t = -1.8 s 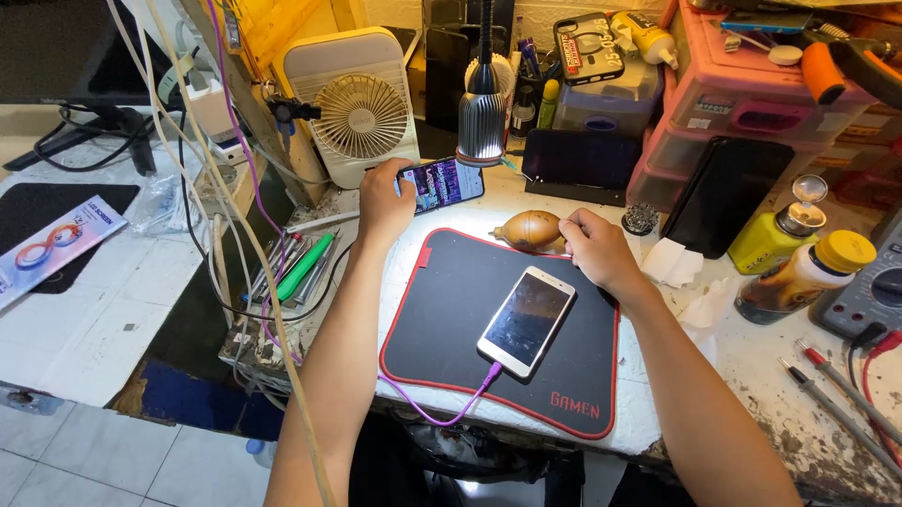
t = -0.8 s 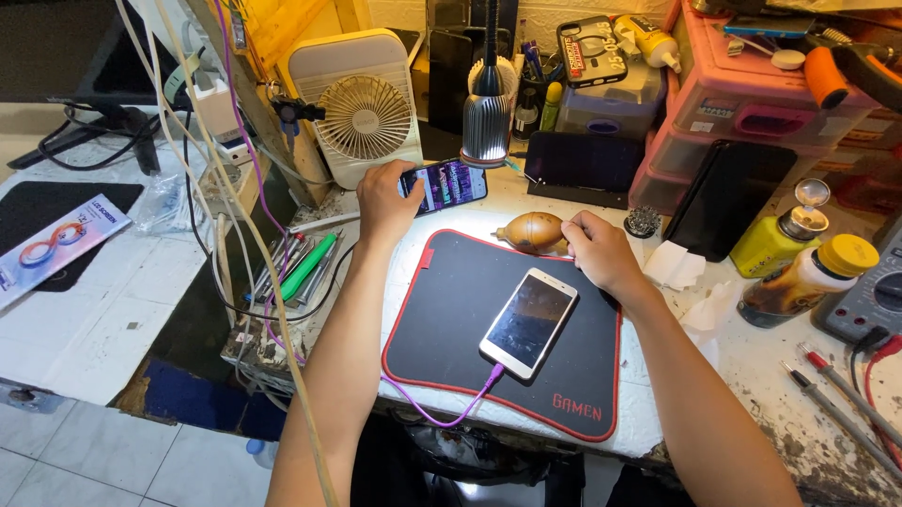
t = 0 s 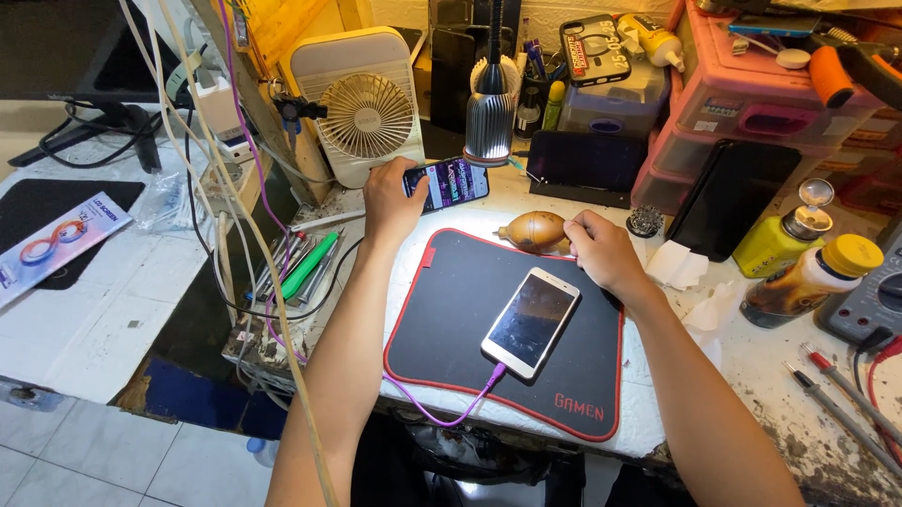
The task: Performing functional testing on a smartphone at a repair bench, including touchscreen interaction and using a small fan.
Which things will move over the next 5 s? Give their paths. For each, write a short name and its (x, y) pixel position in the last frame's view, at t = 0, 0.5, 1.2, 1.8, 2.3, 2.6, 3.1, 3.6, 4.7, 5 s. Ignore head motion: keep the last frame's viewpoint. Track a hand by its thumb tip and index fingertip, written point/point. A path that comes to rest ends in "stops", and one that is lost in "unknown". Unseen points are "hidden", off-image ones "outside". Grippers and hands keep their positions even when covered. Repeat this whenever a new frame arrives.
left hand: (424, 178)/(416, 167) (399, 164)/(408, 166) (391, 165)/(402, 172) (391, 166)/(401, 173) (393, 167)/(403, 171) (393, 166)/(401, 169) (394, 167)/(401, 165) (401, 169)/(407, 164) (410, 170)/(419, 164) (410, 171)/(419, 164)
right hand: (568, 227)/(566, 242) (567, 226)/(564, 241) (564, 221)/(564, 250) (557, 222)/(559, 255) stops

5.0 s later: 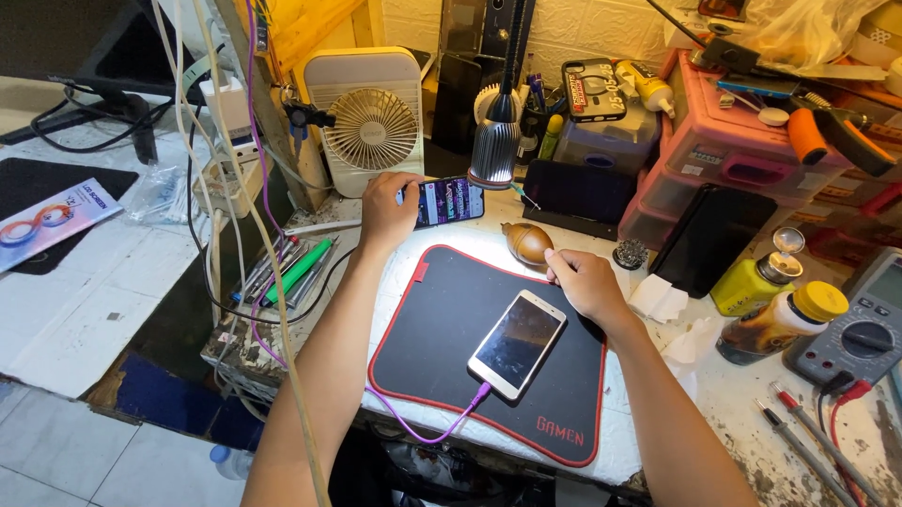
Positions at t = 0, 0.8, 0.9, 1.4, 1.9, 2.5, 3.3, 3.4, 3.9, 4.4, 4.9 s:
left hand: (413, 184)/(422, 179) (428, 231)/(440, 181) (428, 231)/(441, 181) (430, 230)/(442, 180) (427, 229)/(440, 181) (440, 222)/(434, 161) (393, 176)/(402, 184) (394, 176)/(402, 184) (415, 195)/(416, 181) (424, 194)/(417, 182) (423, 193)/(416, 182)

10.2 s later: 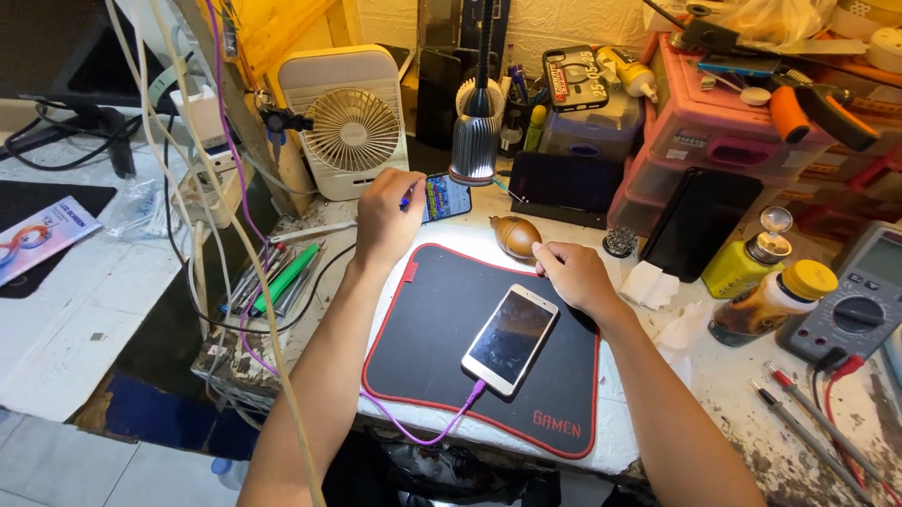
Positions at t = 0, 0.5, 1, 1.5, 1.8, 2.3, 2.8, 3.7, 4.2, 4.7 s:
brown rubber air blower bulb: (517, 238) (520, 234) (602, 237) (632, 312) (646, 340) (668, 336) stops
left hand: (419, 178)/(424, 184) (439, 208)/(448, 207) (450, 215)/(458, 218) (443, 217)/(451, 219) (440, 220)/(451, 222) (448, 215)/(464, 207) (440, 213)/(458, 190) (447, 204)/(427, 162) (405, 203)/(399, 175) (510, 312)/(515, 283)
right hand: (535, 248)/(536, 277) (540, 244)/(536, 268) (632, 208)/(618, 205) (599, 283)/(596, 289) (589, 327)/(586, 315) (627, 238)/(617, 217) (605, 252)/(585, 260) (603, 225)/(593, 231) (622, 252)/(620, 205) (618, 244)/(604, 232)

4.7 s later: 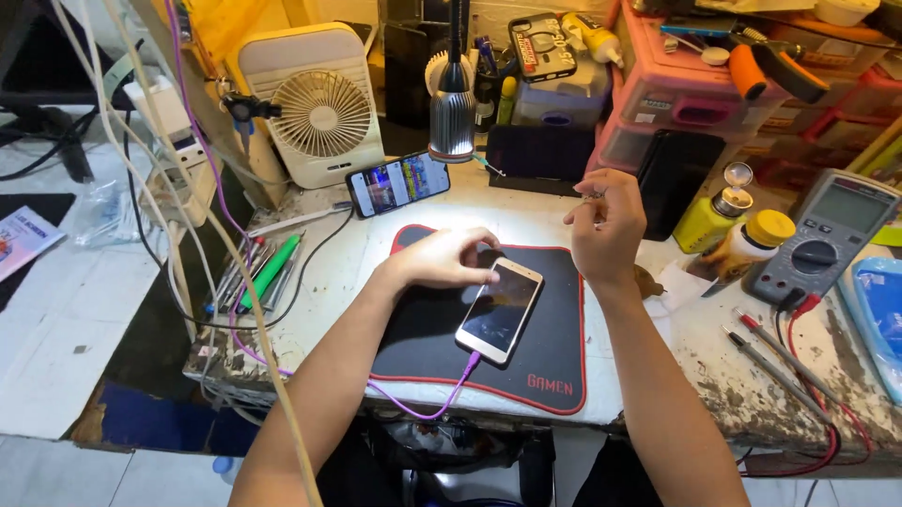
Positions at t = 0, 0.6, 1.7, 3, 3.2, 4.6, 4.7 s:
white and gold smartphone: (500, 310) (501, 310) (485, 244) (470, 223) (469, 224) (464, 219) (463, 219)
left hand: (493, 279)/(496, 251) (488, 254)/(492, 242) (477, 216)/(492, 208) (456, 189)/(488, 204) (454, 188)/(487, 202) (445, 177)/(486, 193) (441, 177)/(484, 196)
right hand: (590, 204)/(577, 193) (527, 258)/(534, 268) (525, 228)/(523, 204) (473, 252)/(497, 246) (475, 253)/(494, 245) (503, 238)/(501, 209) (502, 240)/(498, 209)

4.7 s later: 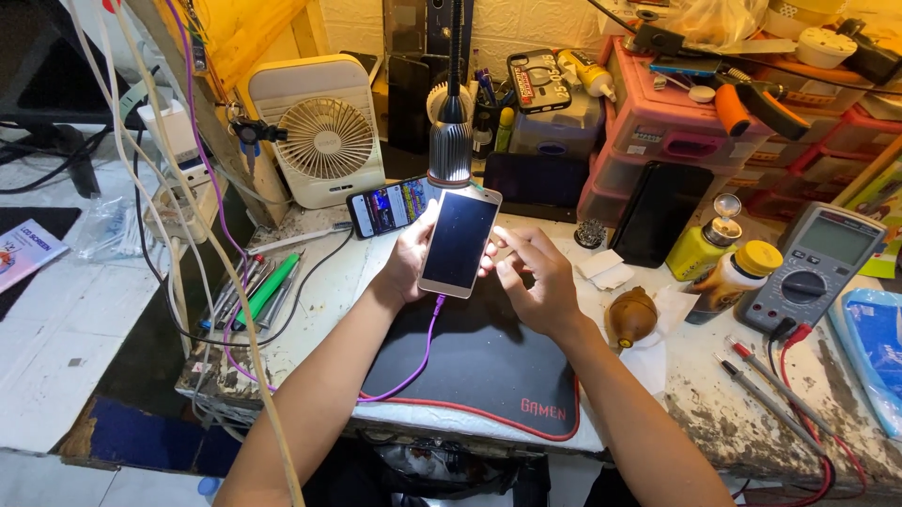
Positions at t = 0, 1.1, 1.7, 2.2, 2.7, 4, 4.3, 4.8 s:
white and gold smartphone: (459, 242) (460, 244) (462, 243) (463, 243) (465, 245) (466, 245) (463, 244) (402, 210)
left hand: (438, 202)/(480, 221) (438, 202)/(476, 219) (441, 202)/(478, 220) (443, 202)/(482, 218) (446, 201)/(494, 233) (444, 204)/(486, 223) (446, 198)/(491, 232) (376, 170)/(429, 191)
right hand: (497, 264)/(493, 233) (499, 264)/(490, 230) (493, 267)/(475, 240) (496, 268)/(481, 242) (527, 251)/(507, 234) (482, 274)/(466, 238) (527, 249)/(507, 250) (524, 247)/(507, 257)

